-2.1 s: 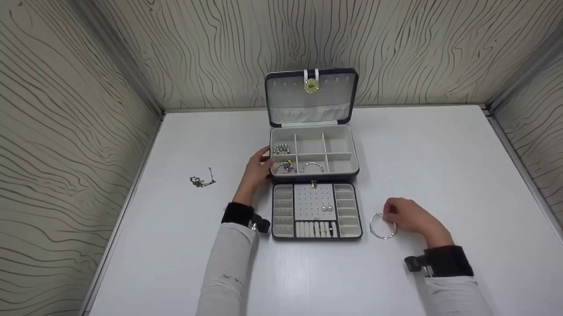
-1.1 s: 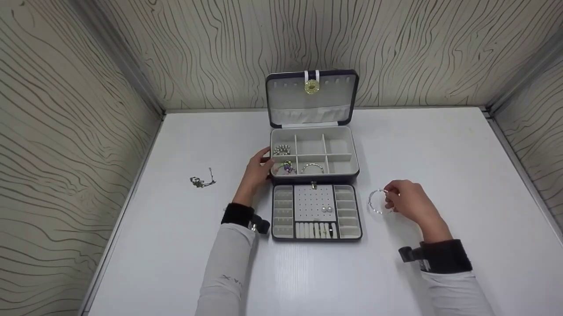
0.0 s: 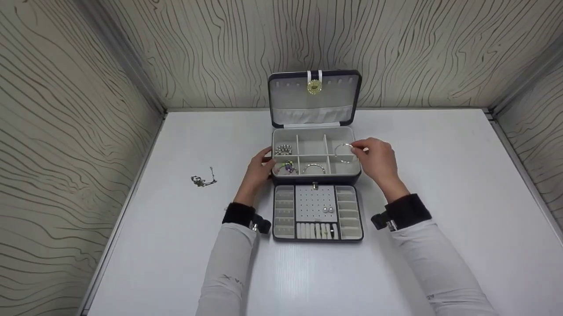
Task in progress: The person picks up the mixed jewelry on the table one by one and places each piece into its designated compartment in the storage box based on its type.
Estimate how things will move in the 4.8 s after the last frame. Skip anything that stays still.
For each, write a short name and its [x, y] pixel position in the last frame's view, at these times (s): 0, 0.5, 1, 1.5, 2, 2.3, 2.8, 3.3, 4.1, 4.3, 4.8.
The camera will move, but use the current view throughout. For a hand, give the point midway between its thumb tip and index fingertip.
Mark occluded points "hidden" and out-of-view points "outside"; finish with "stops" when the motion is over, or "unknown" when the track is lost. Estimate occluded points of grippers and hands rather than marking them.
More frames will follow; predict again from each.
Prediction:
silver bangle: [346, 154] [344, 164] [341, 167] [340, 168] [339, 169] [339, 169] [339, 170] [340, 176] stops
left hand: [281, 160] [281, 160] [281, 161] [281, 161] [281, 160] [281, 160] [281, 161] [281, 166] [249, 198] [247, 206] [245, 207]
right hand: [359, 154] [353, 164] [348, 168] [350, 171] [350, 174] [347, 174] [350, 178] [351, 185] [359, 171] stops

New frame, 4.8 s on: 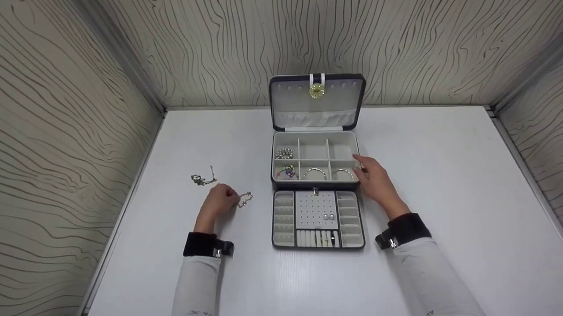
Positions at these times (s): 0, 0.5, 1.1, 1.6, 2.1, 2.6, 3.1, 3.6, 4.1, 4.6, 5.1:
thin light chain necklace: [245, 199] [242, 196] [241, 187] [241, 184] [244, 183] [262, 187] [272, 182] [279, 180] [282, 180] [282, 180] [289, 175]
left hand: [245, 206] [243, 196] [249, 184] [250, 188] [250, 172] [268, 184] [281, 178] [286, 176] [291, 176] [292, 176] [302, 169]
right hand: [361, 169] [361, 169] [360, 170] [360, 170] [360, 170] [358, 157] [347, 137] [345, 129] [349, 129] [353, 133] [352, 134]

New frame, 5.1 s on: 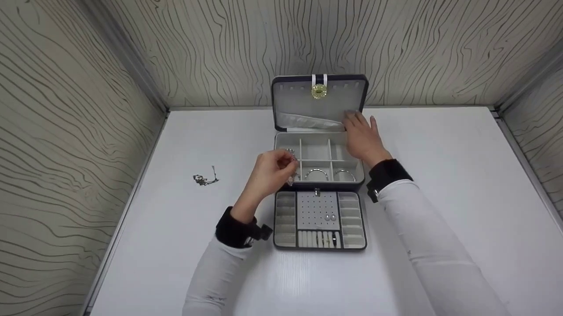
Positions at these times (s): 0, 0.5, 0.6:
thin light chain necklace: [291, 176] [314, 142] hidden
left hand: [304, 170] [326, 132] unknown

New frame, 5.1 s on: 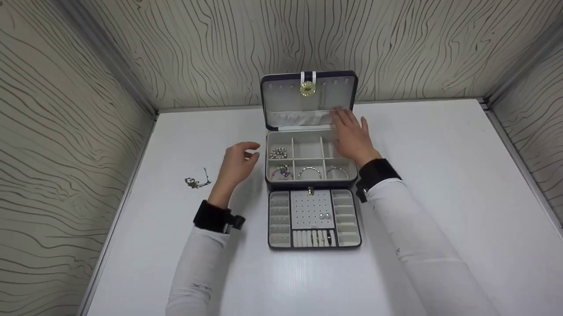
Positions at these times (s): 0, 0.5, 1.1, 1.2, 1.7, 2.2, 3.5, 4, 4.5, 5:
dark beaded pendant necklace: [196, 182] [196, 182] [196, 182] [196, 182] [204, 183] [203, 188] [204, 195] [205, 195] [211, 196] [235, 183]
left hand: [265, 157] [218, 173] [205, 187] [207, 188] [206, 194] [214, 211] [213, 178] [217, 175] [230, 177] [244, 183]
right hand: [342, 133] [345, 134] [358, 144] [358, 147] stops

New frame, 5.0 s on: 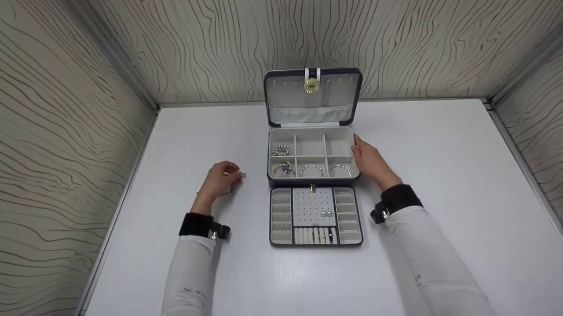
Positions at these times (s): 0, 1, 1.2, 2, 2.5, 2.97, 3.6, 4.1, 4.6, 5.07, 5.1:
dark beaded pendant necklace: [238, 179] [221, 193] [221, 193] [223, 189] [223, 186] [222, 180] [224, 162] [227, 162] [226, 149] [244, 118] [245, 117]
left hand: [246, 180] [209, 202] [210, 201] [212, 176] [215, 171] [221, 161] [220, 136] [216, 143] [228, 112] [239, 65] [240, 62]

